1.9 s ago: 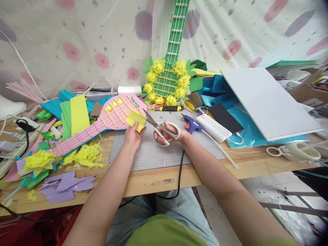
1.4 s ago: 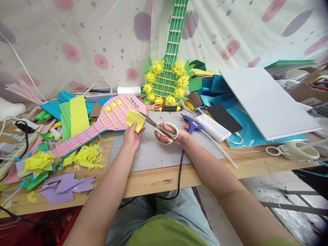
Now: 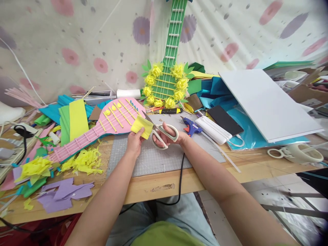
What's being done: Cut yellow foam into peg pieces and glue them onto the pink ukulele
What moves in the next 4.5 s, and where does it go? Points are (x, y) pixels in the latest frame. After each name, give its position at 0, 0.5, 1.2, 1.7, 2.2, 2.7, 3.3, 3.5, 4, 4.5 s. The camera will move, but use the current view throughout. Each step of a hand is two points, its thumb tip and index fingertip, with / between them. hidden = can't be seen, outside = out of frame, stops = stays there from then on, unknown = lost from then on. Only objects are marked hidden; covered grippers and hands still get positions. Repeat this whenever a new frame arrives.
white-handled scissors: (160, 131) (163, 130) (165, 129) (168, 125) (170, 125) (171, 130) stops
stack of yellow foam pieces: (142, 126) (142, 126) (143, 127) (144, 126) (155, 111) (155, 114) (155, 118) stops
blue hot glue gun: (191, 126) (191, 126) (191, 126) (191, 126) (191, 126) (188, 125) (197, 119) (203, 115) (205, 120) (205, 120)
yellow foam strip: hidden hidden hidden hidden hidden hidden (153, 111) (148, 123) (144, 137) (151, 127)
left hand: (145, 127)/(144, 125) (145, 127)/(144, 124) (145, 128)/(144, 125) (144, 125)/(143, 124) (156, 112)/(154, 109) unknown
right hand: (163, 121)/(155, 141) (162, 120)/(158, 138) (166, 121)/(161, 137) (164, 129)/(170, 127) (166, 130)/(172, 125) (183, 129)/(190, 123) (193, 124)/(207, 107) (199, 121)/(213, 107) (151, 131)/(153, 121) (157, 123)/(160, 124)

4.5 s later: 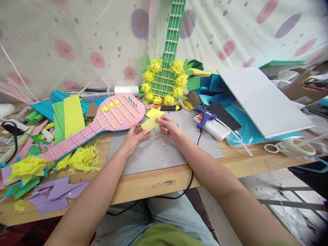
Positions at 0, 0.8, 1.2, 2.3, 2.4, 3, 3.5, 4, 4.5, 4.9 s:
yellow foam strip: (150, 124) (146, 122) (144, 124) (145, 125) (144, 125) (143, 124) (143, 123) (149, 128) (147, 128) (145, 126)
left hand: (148, 131)/(144, 126) (140, 125)/(140, 125) (142, 127)/(139, 127) (142, 127)/(133, 124) (142, 127)/(133, 124) (145, 126)/(139, 124) (143, 126)/(138, 124) (149, 129)/(145, 127) (145, 126)/(143, 127) (142, 125)/(141, 126)
right hand: (157, 119)/(160, 120) (154, 124)/(156, 120) (152, 124)/(155, 120) (149, 127)/(153, 121) (150, 126)/(153, 121) (149, 125)/(153, 121) (147, 129)/(150, 124) (148, 127)/(151, 123) (146, 131)/(150, 123) (144, 134)/(148, 127)

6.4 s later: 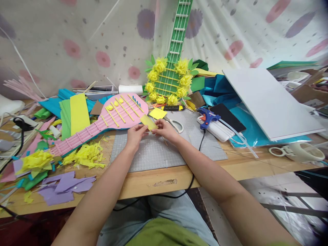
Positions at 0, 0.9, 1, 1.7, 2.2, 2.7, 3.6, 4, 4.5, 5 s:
white-handled scissors: (173, 124) (186, 126) (184, 123) (155, 129) (155, 129) (156, 129) (155, 127) stops
yellow foam strip: (149, 123) (137, 119) (138, 118) (136, 119) (137, 119) (138, 120) (140, 120) stops
left hand: (148, 125)/(147, 126) (138, 120)/(137, 122) (138, 120)/(137, 122) (136, 122)/(137, 121) (137, 122)/(138, 121) (137, 122)/(138, 121) (140, 123)/(140, 121) stops
right hand: (150, 130)/(155, 125) (186, 129)/(190, 130) (182, 130)/(186, 127) (156, 134)/(163, 136) (155, 134)/(162, 135) (157, 134)/(163, 134) (153, 132)/(160, 133) stops

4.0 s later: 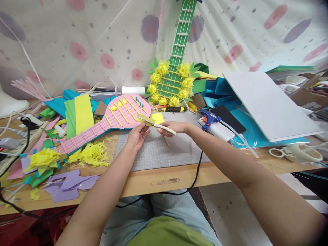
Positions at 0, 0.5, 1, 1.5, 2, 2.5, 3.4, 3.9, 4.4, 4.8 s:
white-handled scissors: (158, 126) (159, 127) (159, 127) (158, 126) (166, 124) (178, 120) (182, 123) stops
yellow foam strip: (145, 121) (145, 121) (146, 122) (146, 123) (146, 124) (145, 124) (154, 133) (154, 130) (153, 127) (149, 127)
left hand: (145, 124)/(145, 122) (145, 124)/(146, 122) (145, 124)/(145, 122) (146, 124)/(146, 122) (147, 125)/(145, 125) (147, 125)/(144, 124) (156, 133)/(149, 127) (157, 133)/(150, 126) (151, 127)/(156, 130) (150, 128)/(153, 129)
right hand: (156, 130)/(162, 133) (156, 131)/(163, 134) (157, 132)/(164, 133) (155, 132)/(163, 133) (163, 129)/(168, 131) (179, 124)/(183, 120) (155, 122)/(161, 117) (155, 126)/(161, 120) (156, 125)/(158, 118) (153, 131)/(152, 125)

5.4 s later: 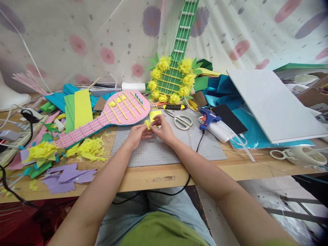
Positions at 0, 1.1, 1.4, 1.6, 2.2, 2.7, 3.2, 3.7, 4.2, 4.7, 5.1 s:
blue hot glue gun: (209, 119) (209, 119) (209, 119) (209, 119) (209, 119) (209, 119) (203, 118) (206, 111) (174, 111) (169, 120) (168, 120)
left hand: (150, 126)/(151, 128) (154, 128)/(154, 130) (154, 127)/(152, 129) (154, 127)/(152, 130) (155, 127)/(152, 128) (150, 126)/(148, 128) (147, 124)/(146, 125) (147, 126)/(145, 126) (144, 126)/(143, 125) stops
right hand: (151, 127)/(154, 120) (150, 124)/(154, 120) (152, 122)/(157, 119) (153, 121)/(157, 118) (153, 120)/(158, 117) (164, 113)/(167, 111) (190, 120)/(197, 119) (204, 120)/(214, 114) (170, 116)/(171, 118) (167, 126)/(170, 128) (165, 126)/(169, 129)

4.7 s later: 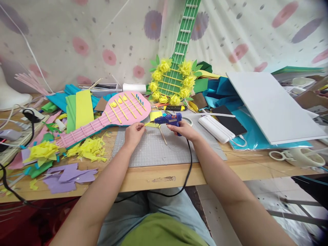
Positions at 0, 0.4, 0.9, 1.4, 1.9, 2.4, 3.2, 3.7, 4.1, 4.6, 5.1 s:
blue hot glue gun: (170, 120) (169, 120) (173, 127) (173, 121) (182, 111) (172, 121) (169, 122) (168, 123) (168, 122) (170, 121) (172, 119)
yellow foam strip: (148, 124) (147, 123) (192, 111) (175, 103) (160, 96) (151, 124) (150, 125) (150, 125) (150, 125) stops
left hand: (145, 127)/(144, 126) (144, 127)/(143, 126) (181, 111)/(182, 110) (183, 114)/(184, 114) (160, 102)/(158, 102) (147, 127)/(147, 127) (147, 127)/(142, 120) stops
right hand: (167, 126)/(170, 128) (166, 126)/(169, 129) (165, 125)/(166, 129) (165, 125)/(165, 130) (177, 115)/(175, 120) (168, 125)/(171, 130) (165, 127)/(172, 130) (164, 127)/(171, 132) (164, 127)/(170, 131) (165, 126)/(171, 131) (167, 124)/(173, 129)

